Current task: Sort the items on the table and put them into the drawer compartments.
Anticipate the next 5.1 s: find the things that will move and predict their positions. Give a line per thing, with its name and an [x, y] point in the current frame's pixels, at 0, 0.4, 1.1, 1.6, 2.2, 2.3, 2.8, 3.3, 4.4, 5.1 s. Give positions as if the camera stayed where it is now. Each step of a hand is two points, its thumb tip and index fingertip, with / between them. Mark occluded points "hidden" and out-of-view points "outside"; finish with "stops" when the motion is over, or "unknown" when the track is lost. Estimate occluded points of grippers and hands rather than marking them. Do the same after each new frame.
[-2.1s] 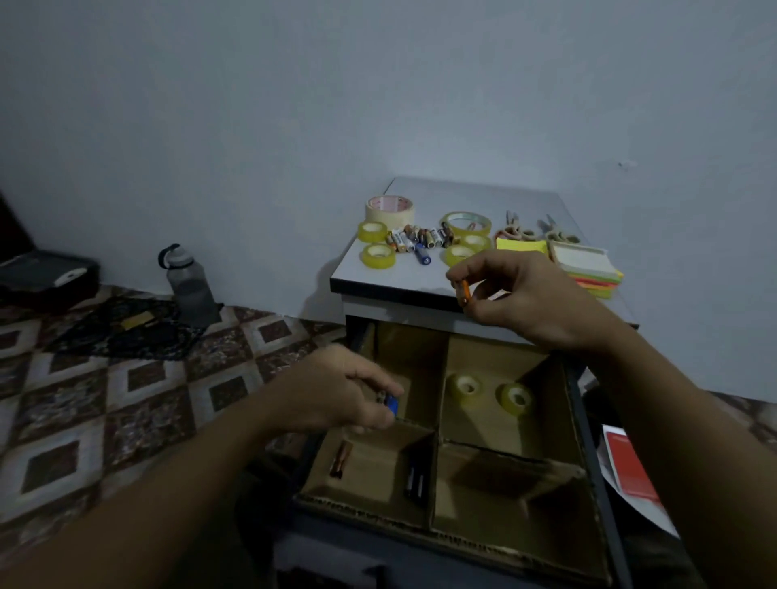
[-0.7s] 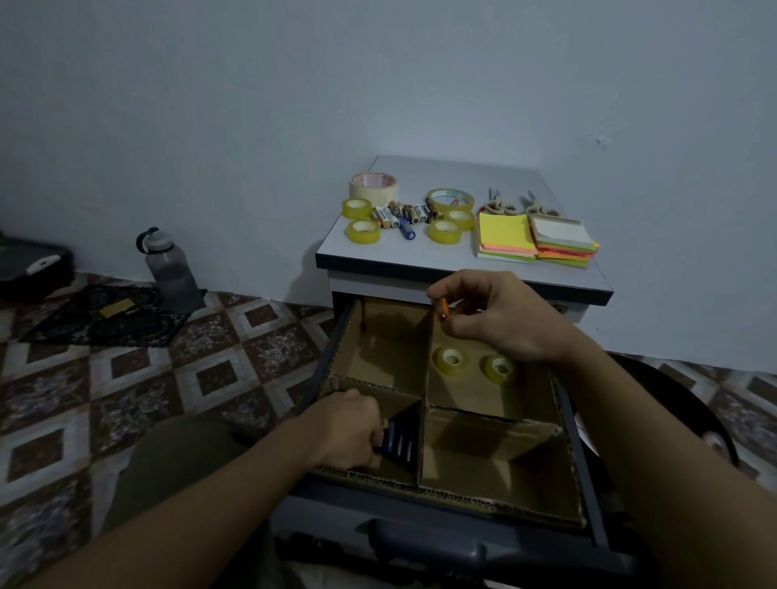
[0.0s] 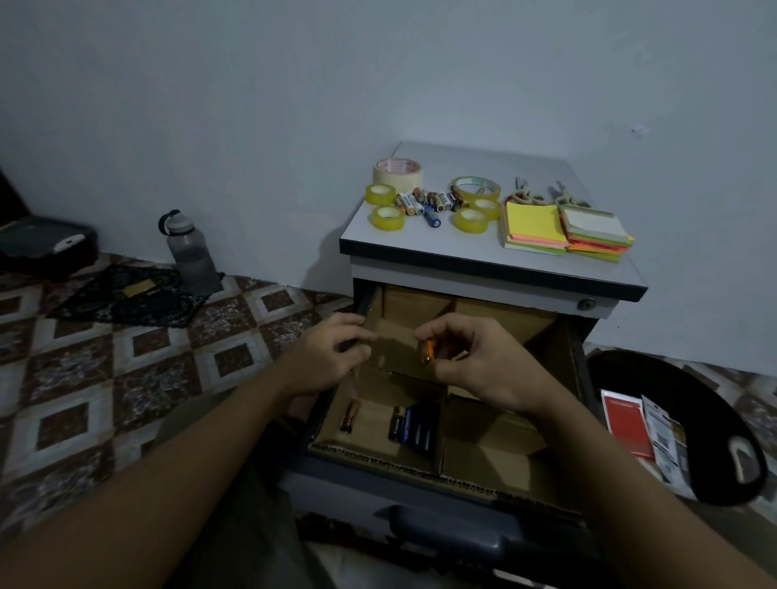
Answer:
orange batteries: [427, 351] [376, 415] [359, 422] [355, 415] [367, 394] [367, 394] hidden hidden hidden hidden
black batteries: [450, 200] [450, 200] [450, 200] [450, 200] [450, 200] [450, 200] [450, 200] [456, 198] [459, 192] [469, 191]
left hand: [370, 348]/[378, 337] [365, 334]/[385, 324] [365, 338]/[385, 326] [365, 336]/[383, 323] [382, 222]/[389, 215] [397, 204]/[401, 193] [427, 204]/[434, 179] [430, 208]/[440, 190] [435, 208]/[443, 193] [451, 227]/[455, 206]
right hand: [432, 367]/[417, 331] [379, 427]/[366, 399] [381, 419]/[366, 414] [369, 421]/[351, 425] [477, 242]/[464, 236] [488, 213]/[476, 205] [456, 204]/[445, 180] [453, 210]/[442, 191] [458, 201]/[455, 181] [467, 198]/[464, 181]

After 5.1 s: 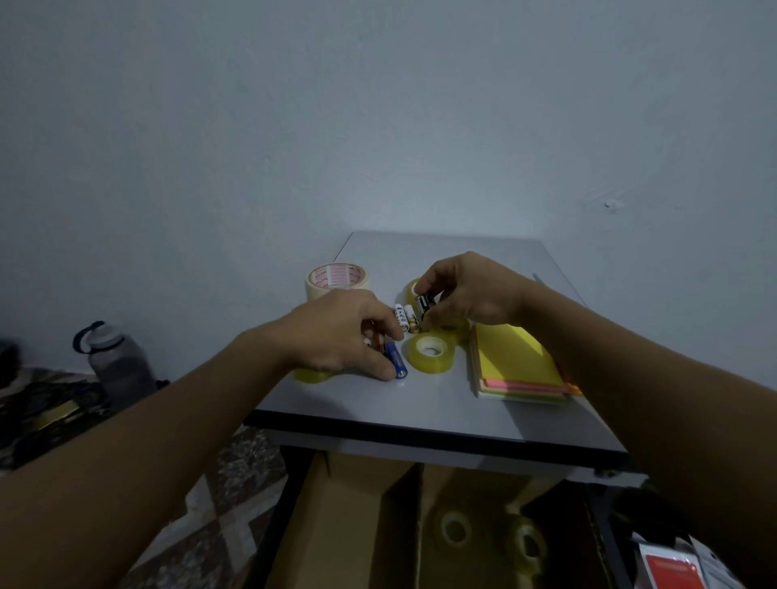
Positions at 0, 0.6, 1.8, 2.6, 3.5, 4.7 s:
bunch of blue and orange batteries: [390, 352] [394, 356] [399, 345] [348, 356] outside outside
black batteries: [425, 305] [430, 305] [434, 303] [449, 304] [457, 487] [458, 527]
left hand: [400, 370]/[406, 335] [417, 378]/[413, 346] [417, 368]/[412, 334] [356, 374]/[354, 335] outside outside
right hand: [422, 319]/[417, 294] [427, 319]/[421, 294] [429, 318]/[426, 293] [448, 328]/[443, 293] [452, 585]/[449, 505] outside/[449, 562]

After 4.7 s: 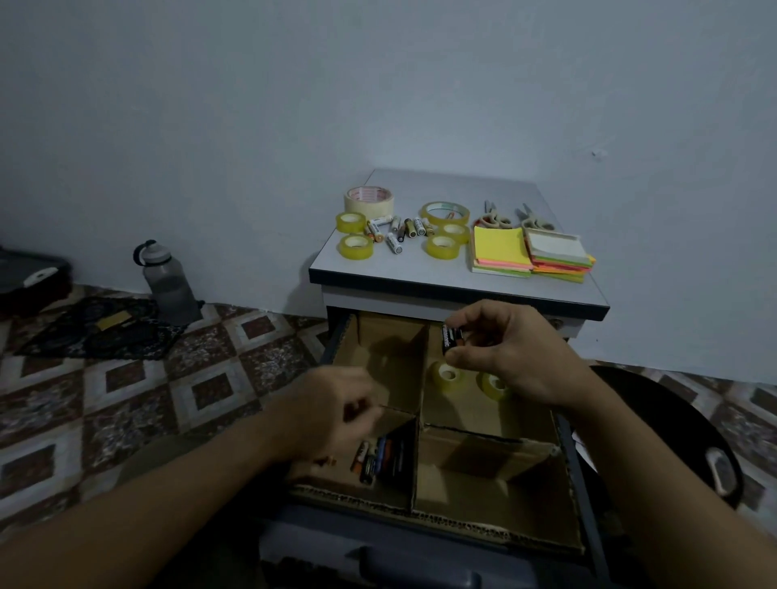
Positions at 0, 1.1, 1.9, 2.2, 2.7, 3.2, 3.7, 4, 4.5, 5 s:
black batteries: [453, 338] hidden [331, 454] [334, 452] [333, 448] [333, 448] hidden hidden hidden hidden
white battery: [393, 243] [393, 243] [393, 243] [393, 243] [393, 243] [393, 243] [393, 243] [401, 247] [409, 246] [408, 249]
left hand: [381, 408]/[375, 411] [324, 367]/[334, 357] [327, 370]/[334, 355] [327, 369]/[336, 355] [324, 357]/[333, 347] [342, 238]/[349, 236] [352, 226]/[361, 224] [370, 230]/[371, 225] [386, 241]/[383, 220] [387, 245]/[384, 238]
right hand: [449, 355]/[448, 325] [323, 459]/[327, 433] [348, 468]/[332, 479] [347, 471]/[317, 485] [344, 432]/[322, 420] [425, 261]/[408, 256] [400, 242]/[389, 227] [394, 252]/[386, 236] [404, 254]/[395, 217] [405, 255]/[396, 232]

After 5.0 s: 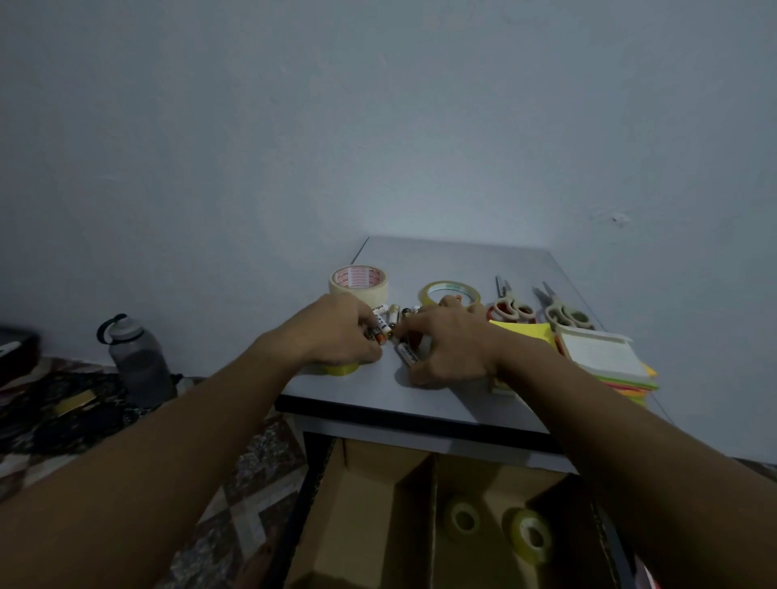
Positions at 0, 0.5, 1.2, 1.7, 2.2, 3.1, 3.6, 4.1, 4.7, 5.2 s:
silver and orange batteries: [378, 330] [377, 343] [381, 354] [381, 353] [380, 355] [393, 392] [373, 396] [351, 530] outside outside
white battery: [407, 353] [414, 363] [399, 360] [400, 350] [401, 342] [403, 343] [403, 334] [427, 365] [445, 484] [439, 511]
left hand: [379, 350]/[375, 342] [383, 357]/[390, 333] [393, 371]/[395, 343] [389, 370]/[397, 348] [393, 361]/[397, 349] [381, 395]/[384, 392] [363, 402]/[368, 398] [338, 545]/[335, 540] outside outside
right hand: [402, 371]/[391, 331] [414, 377]/[397, 338] [391, 379]/[401, 345] [399, 349]/[406, 340] [399, 337]/[414, 336] [408, 337]/[421, 334] [405, 341]/[406, 333] [426, 377]/[436, 372] [441, 511]/[449, 496] [433, 537]/[443, 525]

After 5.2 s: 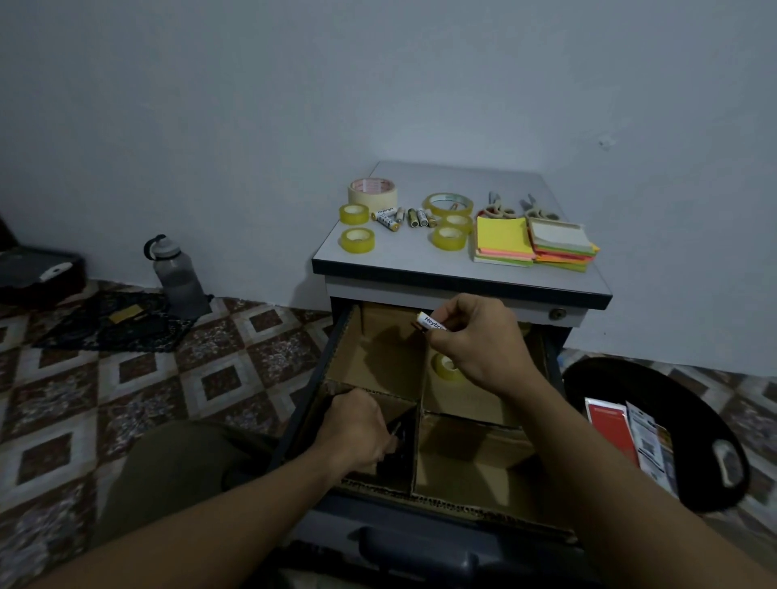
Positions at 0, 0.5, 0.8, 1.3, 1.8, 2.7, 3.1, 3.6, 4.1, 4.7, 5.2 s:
silver and orange batteries: [395, 434] [384, 450] hidden hidden hidden hidden hidden hidden hidden hidden hidden
white battery: [430, 323] [427, 334] [403, 358] [331, 428] [332, 431] [327, 444] [333, 433] [341, 418] [349, 402] hidden hidden
left hand: [399, 443]/[384, 443] [396, 428]/[378, 437] [329, 359]/[338, 365] [312, 367]/[326, 357] [320, 370]/[329, 355] [323, 374]/[330, 356] [324, 374]/[330, 355] [316, 364]/[323, 357] [363, 226]/[359, 220] [403, 224]/[389, 203] [411, 228]/[382, 206]
right hand: [425, 330]/[432, 323] [425, 342]/[428, 334] [408, 362]/[412, 360] [346, 424]/[336, 427] [349, 435]/[334, 415] [343, 441]/[346, 426] [327, 438]/[347, 423] [332, 419]/[357, 421] [432, 240]/[433, 245] [418, 224]/[418, 197] [418, 228]/[417, 203]

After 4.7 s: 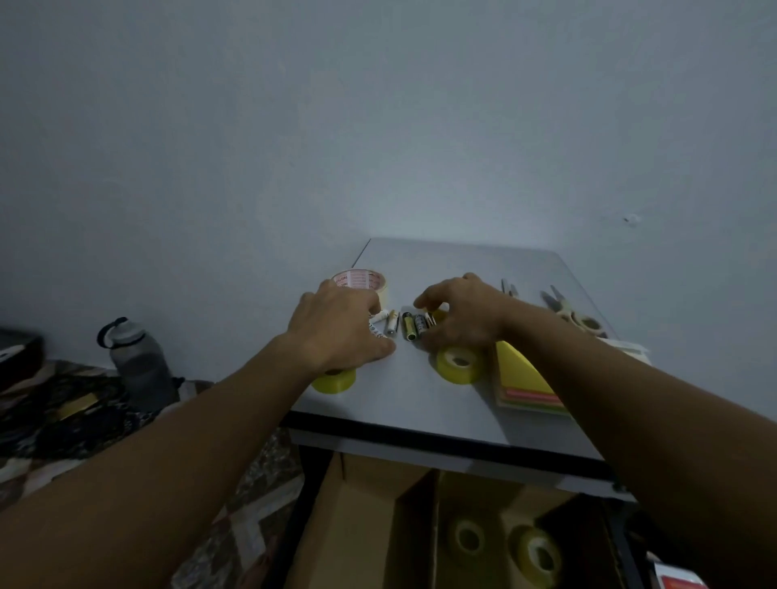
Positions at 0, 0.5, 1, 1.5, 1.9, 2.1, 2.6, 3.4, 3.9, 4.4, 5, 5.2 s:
bunch of white batteries: [379, 325] [377, 328] [391, 337] [398, 340] [397, 340] [389, 349] [386, 337] [380, 315] [310, 355] outside stops
white and gold batteries: [424, 324] [425, 323] [422, 323] [427, 319] [427, 321] [428, 321] [430, 320] [435, 298] [510, 310] [505, 574] outside outside
left hand: [396, 342]/[377, 309] [407, 347]/[369, 311] [383, 331]/[370, 306] [391, 336]/[376, 313] [381, 327]/[364, 323] [390, 319]/[373, 318] [402, 352]/[390, 329] [395, 331]/[386, 311] [340, 370]/[332, 336] outside outside outside
right hand: [415, 339]/[414, 299] [416, 344]/[414, 305] [419, 337]/[416, 302] [414, 334]/[414, 312] [412, 339]/[415, 312] [411, 343]/[416, 311] [415, 338]/[413, 320] [430, 305]/[424, 284] [507, 324]/[499, 297] outside/[487, 546] outside outside

